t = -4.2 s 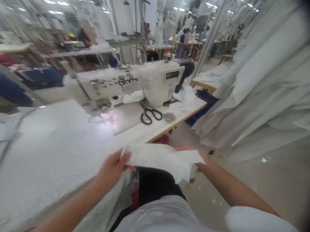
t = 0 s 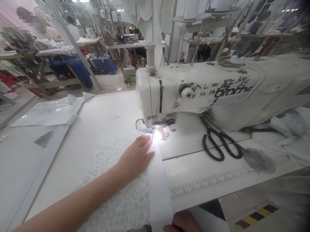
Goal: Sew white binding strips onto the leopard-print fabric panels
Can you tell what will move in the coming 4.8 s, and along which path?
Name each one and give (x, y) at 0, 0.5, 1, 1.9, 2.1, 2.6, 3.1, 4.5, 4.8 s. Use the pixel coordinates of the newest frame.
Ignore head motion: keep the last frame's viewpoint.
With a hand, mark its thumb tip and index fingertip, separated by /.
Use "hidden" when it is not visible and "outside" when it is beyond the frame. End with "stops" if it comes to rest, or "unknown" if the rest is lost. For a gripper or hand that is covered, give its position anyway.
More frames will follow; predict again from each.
white binding strip: (159, 187) (160, 187) (157, 191) (159, 185) (157, 183) (158, 187) (155, 177) (163, 188) (162, 187)
leopard-print fabric panel: (116, 184) (117, 174) (115, 179) (122, 186) (121, 185) (107, 189) (106, 165) (120, 193) (119, 192)
left hand: (153, 152)/(154, 140) (153, 159)/(157, 146) (153, 152)/(154, 139) (122, 154)/(121, 141) (122, 153)/(121, 140) (157, 196)/(162, 177) (153, 161)/(156, 148) outside outside

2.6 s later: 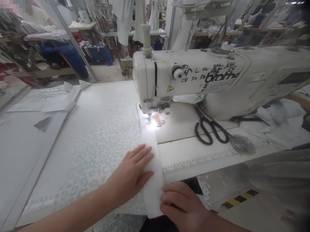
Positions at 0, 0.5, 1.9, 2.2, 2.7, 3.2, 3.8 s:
white binding strip: (152, 164) (149, 156) (156, 165) (156, 164) (156, 160) (152, 150) (146, 127)
leopard-print fabric panel: (107, 158) (106, 142) (113, 152) (113, 151) (112, 152) (105, 142) (110, 124)
left hand: (151, 171)/(156, 156) (148, 144)/(151, 132) (158, 217)/(168, 209) (158, 217)/(169, 211) (160, 221)/(170, 218) (147, 160)/(150, 151) (147, 149)/(153, 141)
right hand: (164, 209)/(159, 211) (158, 159)/(156, 168) (171, 212)/(173, 221) (171, 213)/(174, 223) (180, 214)/(171, 209) (168, 189)/(162, 196) (155, 141)/(154, 146)

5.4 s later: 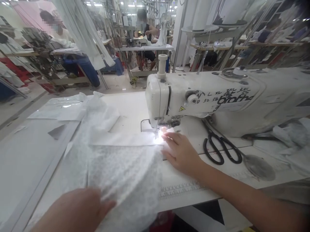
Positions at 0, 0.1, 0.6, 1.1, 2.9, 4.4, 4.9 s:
white binding strip: (125, 139) (124, 143) (120, 144) (119, 140) (97, 200) (112, 214) (112, 213)
leopard-print fabric panel: (124, 171) (122, 173) (126, 185) (127, 187) (64, 208) (75, 224) (72, 223)
black scissors: (218, 144) (218, 144) (218, 144) (218, 144) (214, 226) outside outside
left hand: (115, 196)/(95, 215) (128, 194)/(113, 208) (157, 157)/(161, 145) (155, 151)/(159, 141) (167, 199)/(161, 201) (156, 225)/(155, 223) (157, 224)/(155, 224)
right hand: (164, 150)/(162, 137) (160, 158)/(158, 141) (164, 153)/(161, 144) (162, 152)/(159, 141) outside outside outside

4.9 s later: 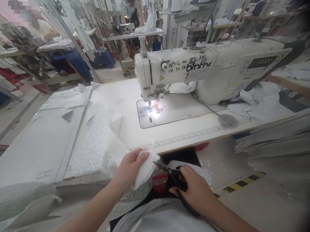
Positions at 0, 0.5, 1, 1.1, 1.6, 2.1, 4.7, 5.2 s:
white binding strip: (120, 150) (122, 152) (110, 122) (112, 126) (111, 126) (114, 132) hidden hidden
leopard-print fabric panel: (97, 151) (101, 149) (123, 158) (121, 159) (124, 151) (131, 153) hidden hidden
black scissors: (174, 175) (174, 175) (184, 152) (186, 136) (195, 110) stops
left hand: (150, 152)/(150, 157) (154, 156)/(154, 163) (138, 127)/(137, 129) (150, 129)/(149, 132) (148, 128)/(147, 129) (145, 128)/(151, 123) unknown
right hand: (173, 186)/(183, 182) (172, 186)/(181, 185) (183, 160)/(191, 160) (187, 144)/(193, 140) (160, 156)/(147, 149) (164, 159)/(155, 147) unknown

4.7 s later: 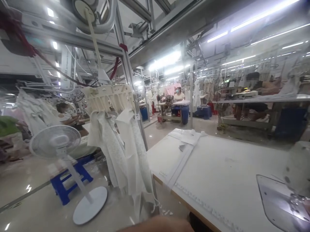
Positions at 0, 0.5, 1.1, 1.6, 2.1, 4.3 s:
leopard-print fabric panel: hidden (228, 210) (254, 215) (259, 205) (259, 205) (243, 199)

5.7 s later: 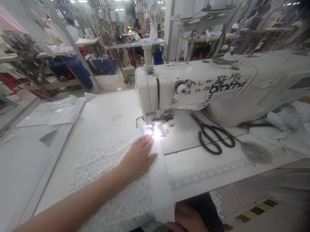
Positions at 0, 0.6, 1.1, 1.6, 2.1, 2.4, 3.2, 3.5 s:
white binding strip: (160, 184) (161, 173) (161, 175) (161, 182) (159, 184) (156, 170) (156, 172) (158, 166)
leopard-print fabric panel: (111, 174) (126, 180) (122, 187) (123, 186) (107, 185) (112, 166) (108, 157) (117, 164)
left hand: (155, 154)/(155, 140) (132, 159)/(126, 143) (131, 151)/(127, 137) (133, 154)/(129, 140) (156, 185)/(157, 164) (154, 158)/(153, 142) (154, 165)/(155, 150) (152, 225)/(170, 211)

